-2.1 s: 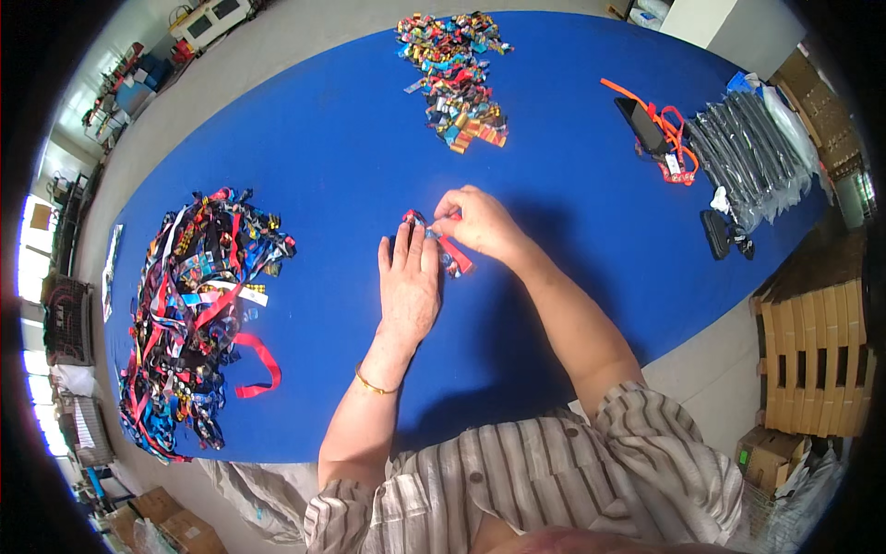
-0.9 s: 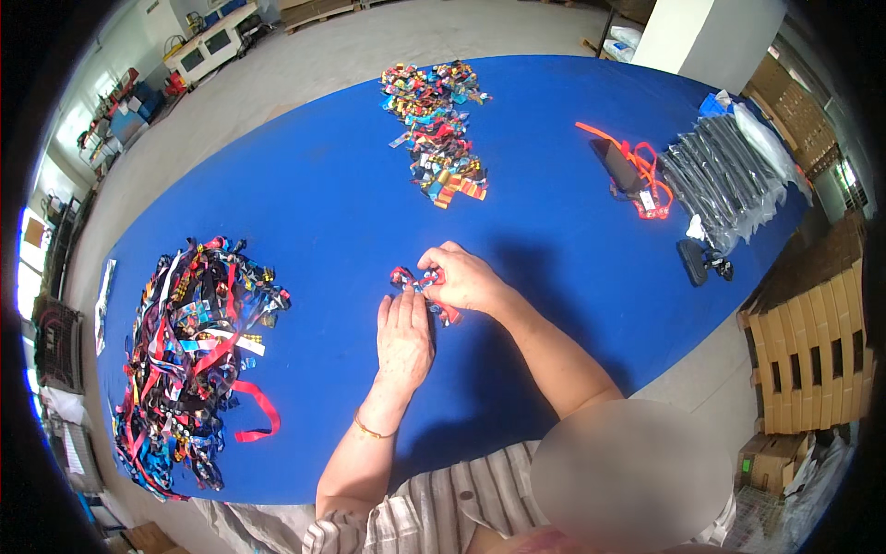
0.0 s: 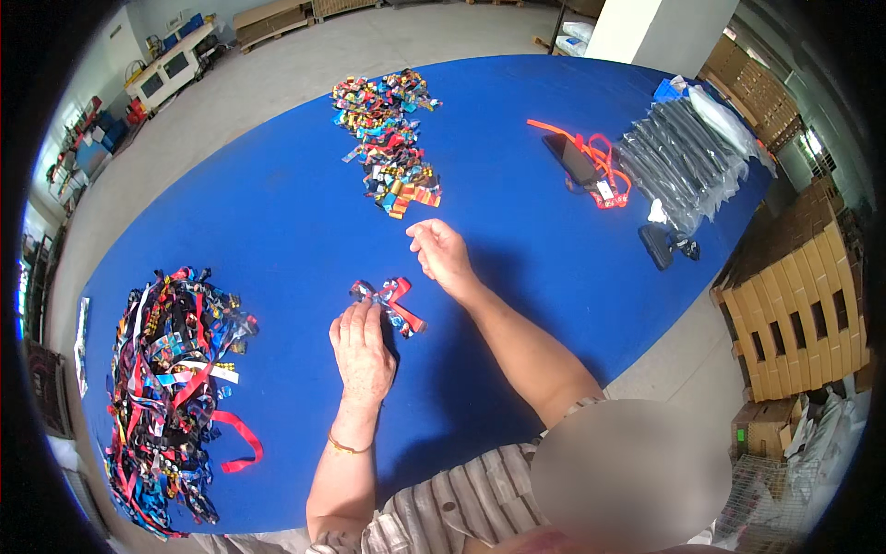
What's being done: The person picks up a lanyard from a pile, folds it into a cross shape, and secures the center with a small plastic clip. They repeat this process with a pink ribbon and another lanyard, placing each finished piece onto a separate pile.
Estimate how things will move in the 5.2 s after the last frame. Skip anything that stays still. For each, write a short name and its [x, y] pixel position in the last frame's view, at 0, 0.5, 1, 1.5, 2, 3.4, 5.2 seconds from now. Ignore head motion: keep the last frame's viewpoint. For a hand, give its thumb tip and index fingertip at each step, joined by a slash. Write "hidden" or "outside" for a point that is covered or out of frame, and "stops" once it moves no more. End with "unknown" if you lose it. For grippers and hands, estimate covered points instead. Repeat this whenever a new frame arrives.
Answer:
left hand: [375, 332]/[374, 303] [320, 320]/[322, 306] [326, 312]/[327, 303] [333, 308]/[332, 299] [329, 313]/[329, 304] [336, 307]/[333, 302] [192, 344]/[187, 344]

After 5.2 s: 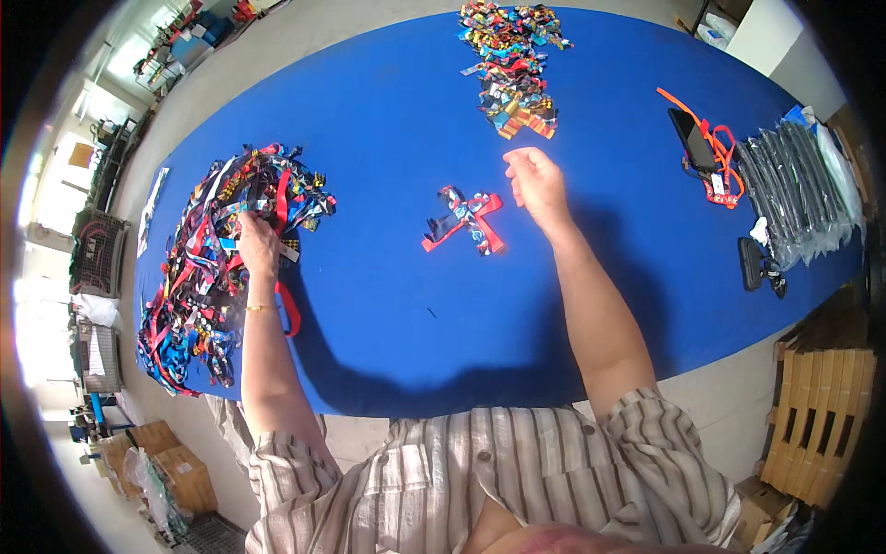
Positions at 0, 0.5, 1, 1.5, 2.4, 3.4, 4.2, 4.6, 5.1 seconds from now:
blue superhero-print lanyard ribbon: [245, 208] [279, 219] [315, 246] [324, 267] [410, 272] [418, 327] [400, 310] [403, 245] [405, 240]
left hand: [262, 219]/[257, 218] [308, 217]/[304, 214] [360, 247]/[353, 245] [375, 282]/[369, 283] [386, 300]/[386, 302] [377, 299]/[375, 294] [377, 300]/[376, 289] [385, 280]/[387, 267] [397, 280]/[396, 265]
right hand: [511, 154]/[506, 160] [516, 151]/[510, 155] [521, 150]/[514, 153] [495, 151]/[487, 153] [457, 229]/[464, 233] [425, 322]/[404, 285] [413, 322]/[388, 324] [415, 271]/[384, 234] [417, 263]/[385, 233]

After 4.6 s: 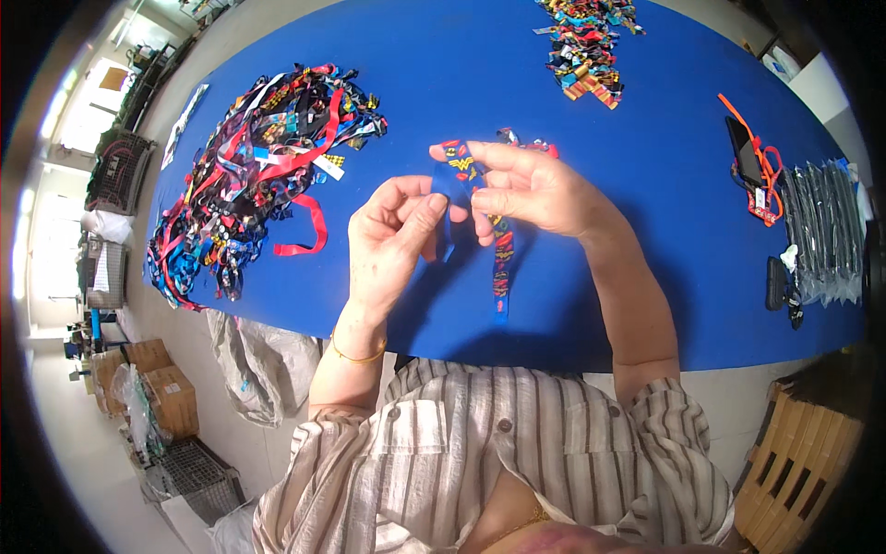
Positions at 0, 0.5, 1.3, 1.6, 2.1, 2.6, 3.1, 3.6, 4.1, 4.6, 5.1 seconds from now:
blue superhero-print lanyard ribbon: [465, 166] [466, 164] [474, 189] [472, 191] [458, 188] [431, 171] [429, 169] [435, 170] [458, 170] [461, 168] [444, 165]
left hand: [440, 196]/[442, 186] [448, 204]/[449, 189] [458, 215]/[466, 183] [452, 221]/[465, 191] [441, 180]/[455, 190] [386, 147]/[406, 159] [386, 143]/[400, 159] [407, 146]/[422, 160] [440, 148]/[452, 164] [451, 140]/[459, 157] [427, 134]/[436, 145]
right hand: [474, 193]/[445, 154] [477, 186]/[446, 153] [475, 175]/[443, 160] [471, 178]/[443, 169] [467, 187]/[444, 169] [466, 209]/[451, 183] [474, 176]/[463, 170] [479, 151]/[459, 160] [488, 143]/[471, 153] [487, 141]/[474, 162] [476, 166]/[465, 148]

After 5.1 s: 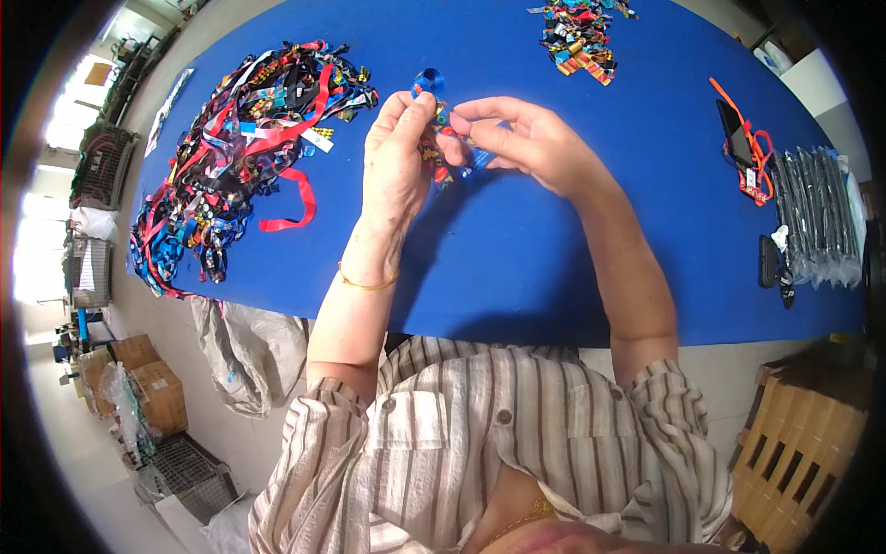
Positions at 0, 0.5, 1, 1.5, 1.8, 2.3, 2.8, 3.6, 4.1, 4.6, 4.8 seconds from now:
blue superhero-print lanyard ribbon: [442, 127] [440, 134] [460, 155] [462, 150] [483, 159] [482, 159] [480, 151] [478, 160] [485, 161] [480, 148] [479, 153]
left hand: [426, 95]/[435, 107] [422, 99]/[430, 113] [435, 127]/[443, 136] [425, 132]/[439, 132] [457, 146]/[470, 151] [466, 149]/[479, 153] [459, 140]/[470, 147] [455, 143]/[463, 149] [465, 145]/[474, 149] [450, 134]/[462, 136] [450, 135]/[460, 139]
right hand: [475, 128]/[463, 113] [501, 147]/[497, 132] [501, 149]/[495, 142] [514, 153]/[514, 150] [510, 157]/[510, 173] [510, 155]/[505, 169] [516, 141]/[510, 157] [503, 160]/[501, 159] [509, 151]/[510, 160] stops

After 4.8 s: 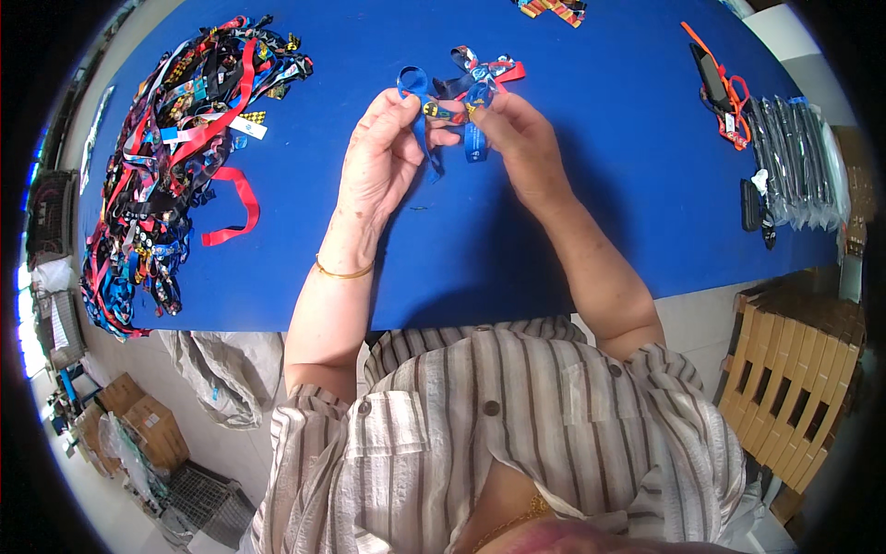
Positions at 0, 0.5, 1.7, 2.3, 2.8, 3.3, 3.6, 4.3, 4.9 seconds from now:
blue superhero-print lanyard ribbon: [443, 112] [443, 111] [443, 109] [450, 121] [466, 146] [465, 145] [461, 128] [451, 133] [459, 130]
left hand: [407, 96]/[419, 99] [410, 90]/[428, 95] [426, 107]/[429, 100] [444, 130]/[451, 111] [462, 138]/[461, 128] [466, 143]/[461, 134] [458, 134]/[452, 129] [446, 138]/[434, 133] [459, 145]/[440, 141]
right hand: [478, 109]/[483, 122] [474, 108]/[475, 124] [466, 122]/[472, 121] [469, 128]/[467, 128] [475, 121]/[475, 131] [466, 122]/[463, 134] [472, 121]/[472, 118] [474, 147]/[467, 138] [473, 144]/[475, 124]

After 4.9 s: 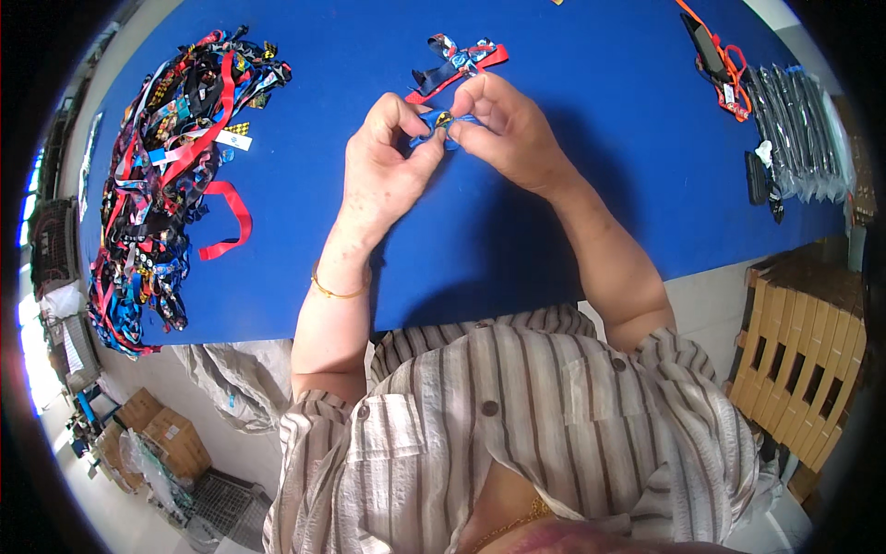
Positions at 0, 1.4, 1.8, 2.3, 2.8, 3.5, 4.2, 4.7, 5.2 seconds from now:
blue superhero-print lanyard ribbon: [442, 120] [461, 99] [446, 111] [432, 121] [438, 118] [441, 117] [441, 106] [440, 113] [441, 113]
left hand: [443, 135]/[422, 134] [449, 125]/[439, 119] [433, 122]/[436, 90] [453, 129]/[437, 87] [439, 128]/[430, 97] [440, 128]/[429, 100] [414, 106]/[418, 109] [430, 108]/[424, 106] [429, 109]/[420, 104]
right hand: [457, 133]/[457, 113] [486, 81]/[496, 84] [468, 99]/[484, 94] [457, 112]/[467, 113] [464, 103]/[461, 100] [473, 105]/[472, 94] [464, 99]/[463, 102] [462, 100]/[458, 96] [454, 112]/[449, 101]

